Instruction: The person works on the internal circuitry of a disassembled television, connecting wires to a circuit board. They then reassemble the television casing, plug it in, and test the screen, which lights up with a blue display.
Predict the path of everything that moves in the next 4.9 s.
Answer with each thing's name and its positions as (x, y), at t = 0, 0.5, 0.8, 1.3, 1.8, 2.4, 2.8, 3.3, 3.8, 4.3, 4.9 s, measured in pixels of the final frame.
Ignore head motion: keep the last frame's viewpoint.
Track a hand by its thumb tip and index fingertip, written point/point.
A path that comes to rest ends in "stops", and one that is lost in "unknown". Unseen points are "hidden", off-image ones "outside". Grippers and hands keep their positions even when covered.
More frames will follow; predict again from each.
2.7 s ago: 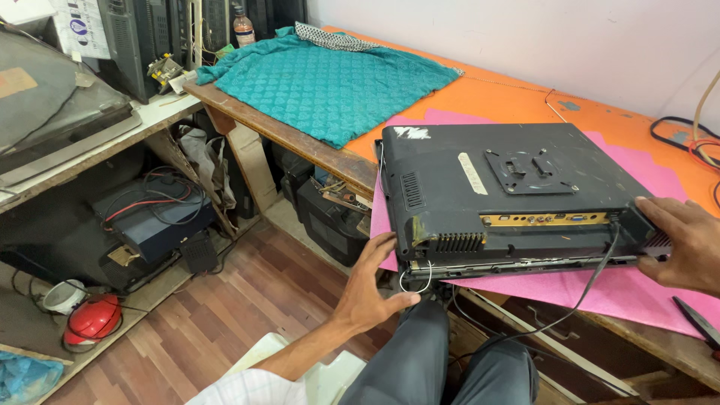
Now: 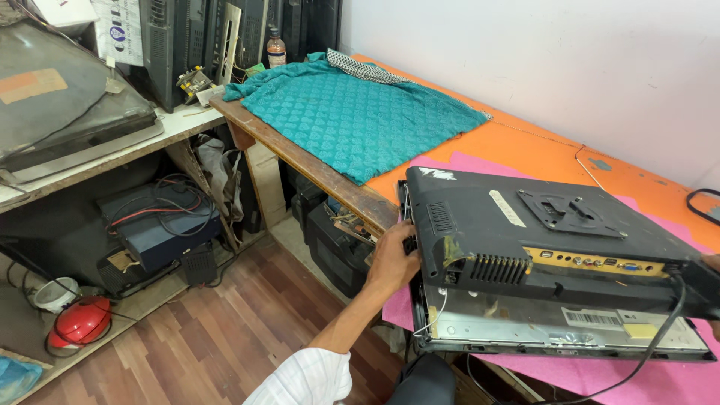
black flat-screen television: (551, 242) (560, 247) (562, 246) (552, 252) (539, 250) (539, 256) (540, 255) (560, 254) (558, 260) stops
thin white wire loop: (433, 315) (433, 315) (433, 315) (433, 315) (433, 315) (433, 315) (433, 315) (438, 339) (451, 337) hidden hidden
left hand: (424, 249)/(421, 230) (421, 245)/(431, 229) (427, 244)/(436, 242) (442, 241)/(444, 235) (435, 247)/(434, 236) (441, 254)/(433, 237) (432, 263)/(427, 243) (437, 351)/(431, 334) (457, 342)/(448, 328) (445, 322)/(417, 313) (434, 335)/(428, 321)

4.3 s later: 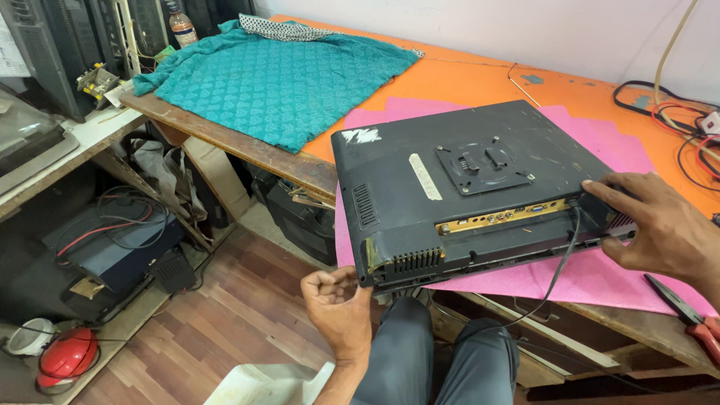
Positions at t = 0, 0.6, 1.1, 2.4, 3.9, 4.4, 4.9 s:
left hand: (375, 276)/(346, 275) (369, 291)/(362, 278) (397, 299)/(369, 276) (387, 299)/(362, 277) (333, 302)/(349, 293) (324, 302)/(340, 299) (360, 290)/(331, 258)
right hand: (608, 238)/(589, 181) (604, 249)/(586, 190) (618, 261)/(599, 200) (610, 251)/(596, 198) (617, 252)/(600, 199) (613, 255)/(600, 201) (619, 259)/(613, 197)

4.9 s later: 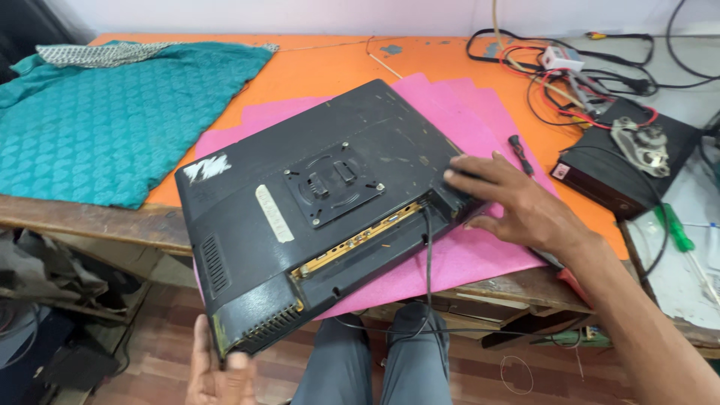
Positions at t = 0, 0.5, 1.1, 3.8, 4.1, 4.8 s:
black flat-screen television: (321, 208) (321, 213) (325, 212) (309, 222) (330, 198) (324, 211)
left hand: (240, 351)/(205, 321) (263, 334)/(201, 310) (264, 335)/(211, 306) (262, 371)/(202, 335) (253, 361)/(190, 333) (257, 346)/(201, 314)
right hand: (474, 233)/(449, 177) (483, 216)/(480, 158) (482, 215)/(480, 159) unknown

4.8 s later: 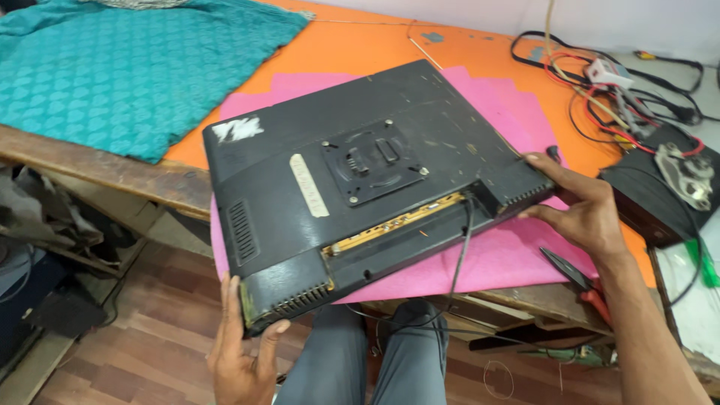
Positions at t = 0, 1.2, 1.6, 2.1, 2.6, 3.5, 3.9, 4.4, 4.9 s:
black flat-screen television: (362, 189) (340, 189) (346, 197) (364, 201) (373, 203) (379, 210) (371, 202) (370, 202) (369, 209)
red-handled pliers: (587, 290) (587, 290) (587, 290) (601, 290) (641, 275) stops
small black screwdriver: (555, 155) (555, 155) (555, 155) (555, 155) (583, 170) (579, 185) (577, 190) stops
left hand: (285, 318)/(232, 279) (271, 307)/(220, 270) (257, 303)/(215, 274) (244, 301)/(257, 258) (259, 318)/(262, 277) (289, 326)/(227, 261) (300, 312)/(263, 260) (304, 310)/(265, 256) (309, 334)/(293, 268)
right hand: (520, 213)/(531, 157) (532, 205)/(517, 166) (587, 243)/(573, 225) (603, 291)/(593, 267) (586, 192)/(577, 191) (525, 174)/(559, 141) (472, 186)/(502, 153) (473, 183)/(501, 153) (493, 188)/(516, 171)

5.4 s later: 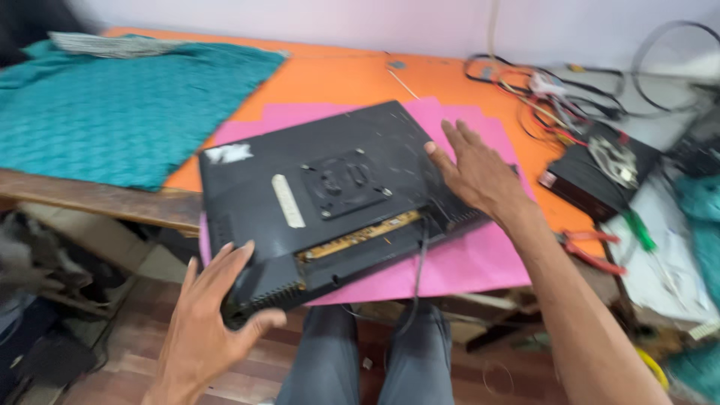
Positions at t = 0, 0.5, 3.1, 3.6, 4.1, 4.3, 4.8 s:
black flat-screen television: (332, 205) (314, 206) hidden hidden (357, 214) (336, 215) (348, 214)
left hand: (277, 301)/(249, 235) (261, 149)/(237, 121) unknown
right hand: (429, 146)/(448, 119) (334, 107)/(347, 84) unknown

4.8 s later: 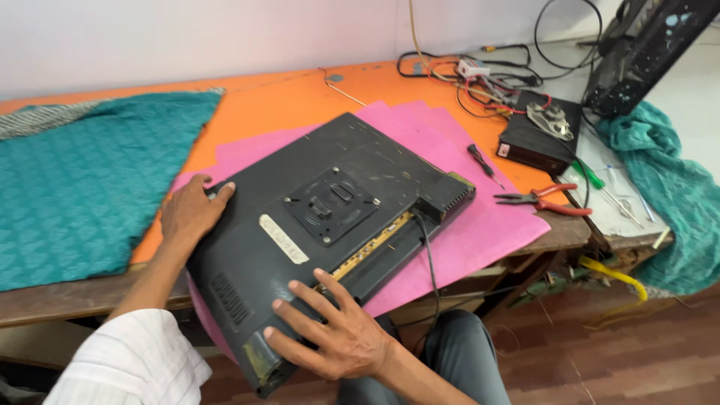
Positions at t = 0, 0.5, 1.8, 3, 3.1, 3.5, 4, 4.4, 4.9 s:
black flat-screen television: (321, 234) (310, 215) (415, 33) (303, 197) (310, 205) (313, 207) (312, 213) (306, 194) (298, 189)
left hand: (228, 189)/(204, 181) (152, 194)/(161, 190) (251, 17)/(287, 33) (216, 76)/(211, 114) (229, 87)/(221, 122) (253, 97)/(238, 125) (265, 106)/(252, 123) (230, 186)/(225, 157) (252, 347)/(235, 289)
right hand: (288, 348)/(270, 334) (295, 329)/(264, 289) (476, 47)/(473, 40) (442, 101)/(411, 114) (441, 123)/(413, 135) (438, 147)/(410, 160) (432, 147)/(408, 161) (405, 147)/(383, 156) (411, 155)/(388, 163)

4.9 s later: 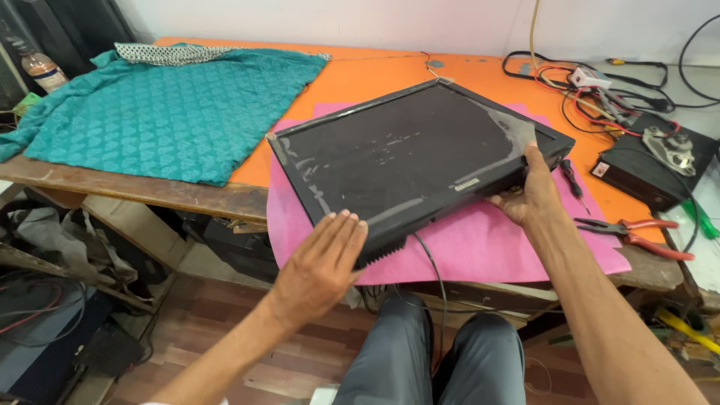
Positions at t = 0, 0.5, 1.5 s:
black flat-screen television: (414, 158) (432, 157) (466, 171)
black power cord: (441, 287) (433, 290) (403, 366)
left hand: (361, 273)/(361, 222) (352, 261)/(355, 215) (415, 329)/(422, 330)
right hand: (532, 143)/(503, 149) (455, 312)/(476, 300) outside

